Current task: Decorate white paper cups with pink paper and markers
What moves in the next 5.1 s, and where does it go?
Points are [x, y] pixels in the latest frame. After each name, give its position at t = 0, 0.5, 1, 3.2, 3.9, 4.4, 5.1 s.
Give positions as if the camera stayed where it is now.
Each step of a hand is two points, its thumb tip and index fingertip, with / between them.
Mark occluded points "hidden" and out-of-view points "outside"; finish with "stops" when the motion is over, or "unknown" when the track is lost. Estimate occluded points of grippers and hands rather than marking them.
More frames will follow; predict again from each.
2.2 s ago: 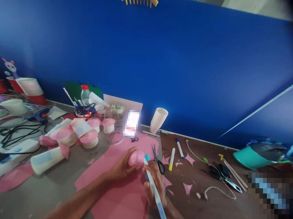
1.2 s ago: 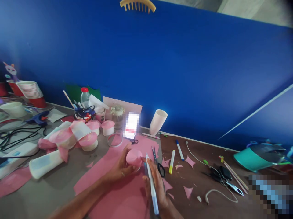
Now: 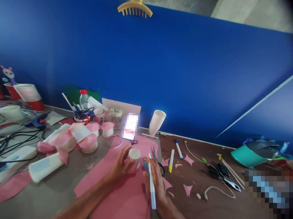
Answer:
pink paper circle: hidden hidden [131, 172] [136, 183] [139, 182] [141, 181] [147, 176]
long white and blue marker: [152, 184] [151, 179] [153, 176] stops
left hand: [133, 158]/[131, 146] [132, 156]/[132, 153] [136, 158]/[134, 157] [145, 174]/[146, 171] [144, 174]/[146, 172] [145, 173]/[147, 172] [151, 173]/[155, 173]
right hand: [144, 173]/[146, 159] [146, 166]/[146, 155] [147, 164]/[148, 154] [155, 178]/[152, 163] [160, 173]/[152, 156] [165, 167]/[161, 158] [151, 177]/[147, 169]

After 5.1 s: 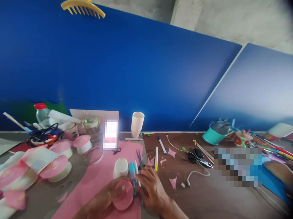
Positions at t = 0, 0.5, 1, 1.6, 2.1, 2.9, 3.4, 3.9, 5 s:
pink paper circle: [123, 195] [122, 197] [122, 198] [121, 198] [119, 207] stops
blue glue stick: [134, 176] [134, 180] [134, 175] [146, 169] [146, 177] [140, 184] [139, 184] [170, 158] [140, 180]
blue glue stick cap: [131, 167] [132, 167] [132, 164] [135, 167] [135, 182] [127, 189] [127, 187] [108, 167] hidden
left hand: [130, 186]/[137, 183] [127, 184]/[132, 182] [127, 186]/[131, 184] [124, 179]/[131, 183] [122, 183]/[131, 185] [130, 195]/[133, 187] [128, 189]/[132, 184] [112, 167]/[112, 168] [121, 199]/[123, 168]
right hand: [137, 185]/[132, 178] [135, 198]/[130, 179] [138, 188]/[131, 183] [154, 170]/[153, 169] [154, 172]/[154, 172] [144, 179]/[141, 180] [146, 179]/[142, 181] [173, 159]/[168, 157] [144, 185]/[141, 176]

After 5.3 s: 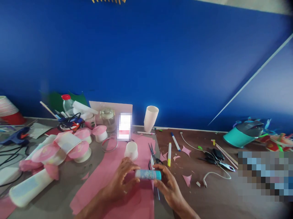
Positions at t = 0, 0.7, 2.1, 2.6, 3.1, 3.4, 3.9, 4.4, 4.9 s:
blue glue stick: [148, 175] [148, 177] [148, 176] [151, 191] [137, 192] [140, 189] [139, 194] [141, 194] [144, 189]
right hand: [154, 179]/[152, 168] [160, 176]/[156, 182] [162, 183]/[154, 170] [154, 187]/[154, 184] [136, 193]/[136, 193] [138, 190]/[137, 191] [133, 198]/[135, 194] [135, 199]/[139, 195] [143, 189]/[144, 186]

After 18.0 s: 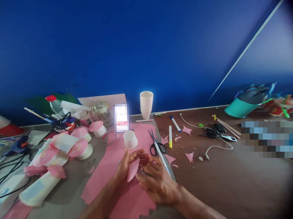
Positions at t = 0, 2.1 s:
right hand: [143, 178]/[136, 177] [146, 162]/[145, 161]

